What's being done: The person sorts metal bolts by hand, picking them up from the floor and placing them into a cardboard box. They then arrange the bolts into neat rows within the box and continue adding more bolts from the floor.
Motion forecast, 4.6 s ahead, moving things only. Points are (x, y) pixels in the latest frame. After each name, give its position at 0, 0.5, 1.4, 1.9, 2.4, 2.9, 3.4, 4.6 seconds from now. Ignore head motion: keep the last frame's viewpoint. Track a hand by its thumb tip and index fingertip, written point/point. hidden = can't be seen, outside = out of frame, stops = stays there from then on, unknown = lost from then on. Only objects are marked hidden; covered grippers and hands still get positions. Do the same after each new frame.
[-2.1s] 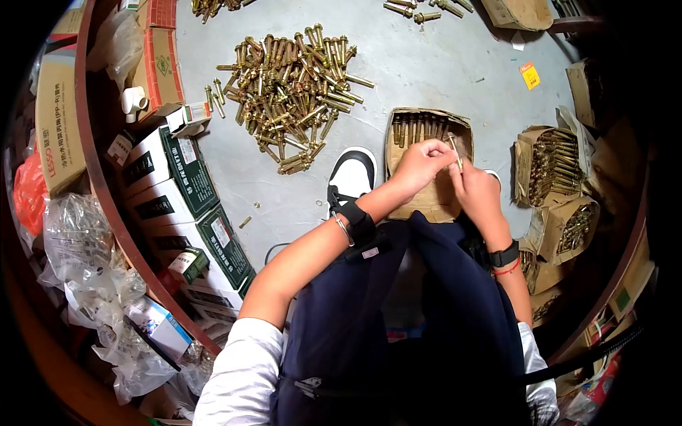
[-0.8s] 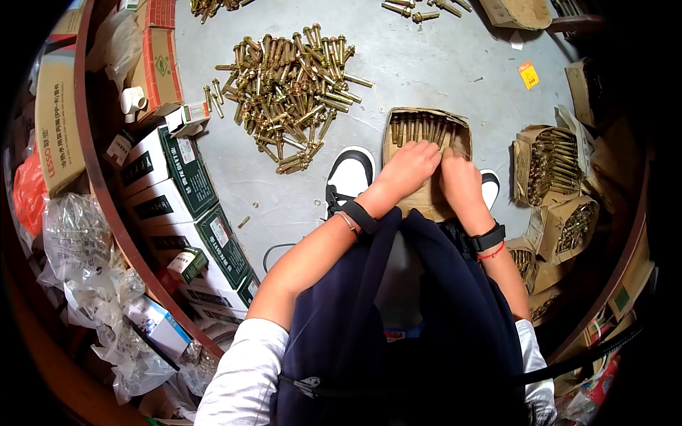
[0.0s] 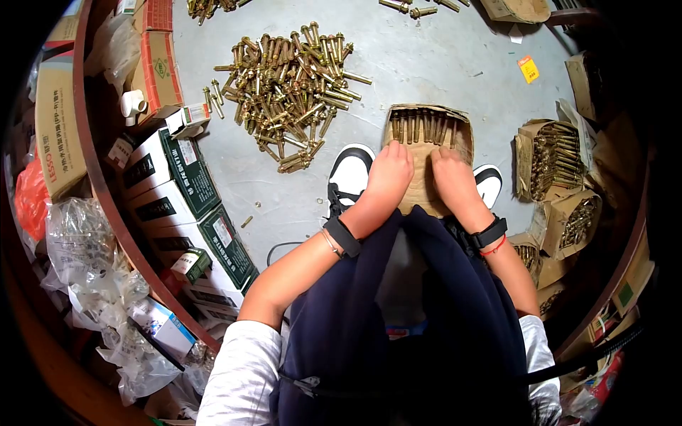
open brown cardboard box: (428, 160) (428, 160) (428, 148) (429, 123) (430, 124) (434, 131) (429, 135) (428, 134)
brass-colored expansion bolt: hidden hidden (383, 86) (388, 106) (393, 124) (399, 131) (393, 127) (391, 131)
left hand: (400, 165)/(402, 156) (410, 155)/(415, 147) (380, 88)/(380, 81) (408, 131)/(413, 126) (386, 130)/(377, 117) (397, 145)/(385, 136) (390, 149)/(379, 138) (392, 148)/(378, 137)
right hand: (442, 165)/(440, 157) (438, 159)/(442, 157) (474, 132)/(477, 125) (469, 126)/(478, 113) (417, 141)/(417, 129) (400, 136)/(406, 131) (396, 136)/(400, 128) (394, 135)/(400, 121)

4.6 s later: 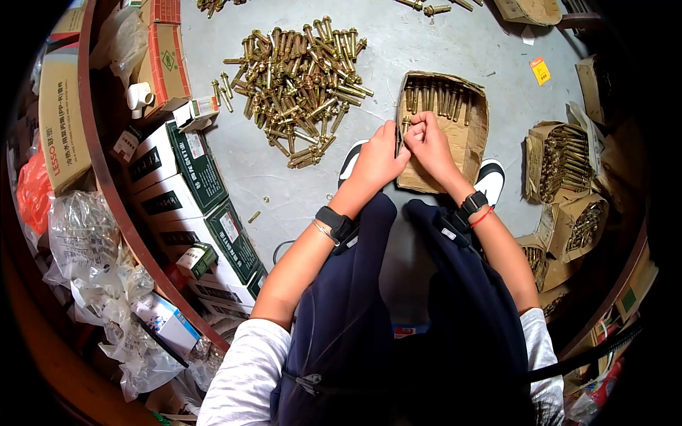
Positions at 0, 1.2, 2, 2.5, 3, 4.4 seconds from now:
brass-colored expansion bolt: (404, 129) (409, 128) (409, 128) (409, 128) (407, 131) (444, 173)
left hand: (405, 146)/(391, 134) (407, 144)/(392, 131) (406, 144)/(392, 132) (406, 144)/(392, 130) (406, 143)/(392, 129) (421, 98)/(418, 95)
right hand: (407, 132)/(413, 119) (421, 133)/(419, 126) (422, 133)/(420, 125) (422, 134)/(420, 115) (419, 137)/(409, 119) (450, 169)/(453, 166)

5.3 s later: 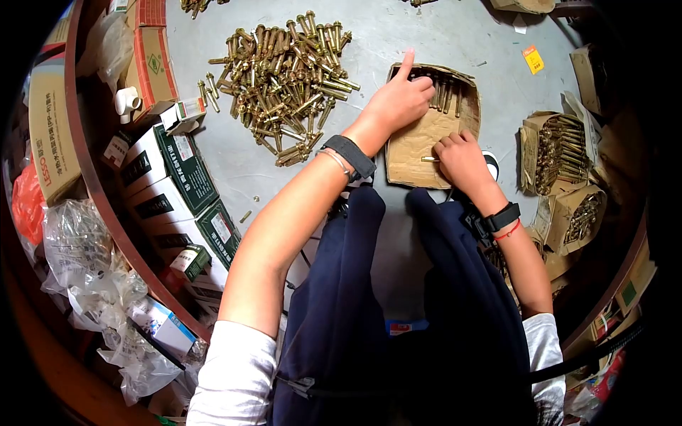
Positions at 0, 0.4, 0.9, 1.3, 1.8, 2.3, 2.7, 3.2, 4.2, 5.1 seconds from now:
bunch of brass-colored bolts: (434, 92) (434, 92) (434, 92) (434, 92) (434, 92) (419, 92) (412, 91) (433, 126) (448, 139) (440, 134)
left hand: (414, 101)/(412, 100) (415, 163)/(413, 162) (416, 162)/(415, 158) (415, 158)/(414, 156) (448, 184)/(431, 172) (421, 182)/(426, 173) (419, 185)/(425, 169) (423, 141)/(421, 131) (421, 127)/(419, 129) (415, 142)/(425, 130)
right hand: (446, 151)/(445, 150) (448, 163)/(449, 162) (447, 163)/(449, 160) (449, 160)/(451, 159) (433, 104)/(433, 86) (412, 97)/(431, 96) (414, 95)/(424, 100) (425, 132)/(428, 139) (428, 139)/(432, 147) (445, 130)/(446, 121)

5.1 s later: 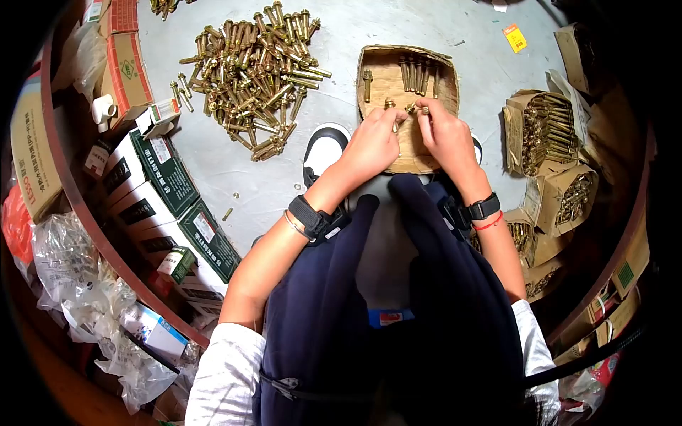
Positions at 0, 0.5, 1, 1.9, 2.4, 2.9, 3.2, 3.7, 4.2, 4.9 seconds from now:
bunch of brass-colored bolts: (406, 114) (404, 133) (402, 149) (401, 150) (378, 150) stops
bunch of brass-colored bolts: (409, 73) (409, 73) (409, 73) (409, 73) (408, 72) (390, 89) (371, 136) (384, 140) stops
left hand: (391, 127)/(400, 114) (390, 141)/(391, 135) (384, 138)/(385, 133) (386, 137)/(385, 132) (400, 132)/(400, 128) (339, 110)/(348, 104) (348, 114)/(355, 106) (371, 121)/(376, 107) (367, 119)/(351, 96) (373, 116)/(371, 83)
right hand: (421, 112)/(423, 102) (407, 120)/(404, 113) (414, 145)/(412, 138) (414, 142)/(411, 134) (405, 77)/(421, 68) (394, 92)/(408, 92) (382, 136)/(388, 130) (390, 126)/(387, 116) (371, 84)/(372, 78) (394, 113)/(387, 102)

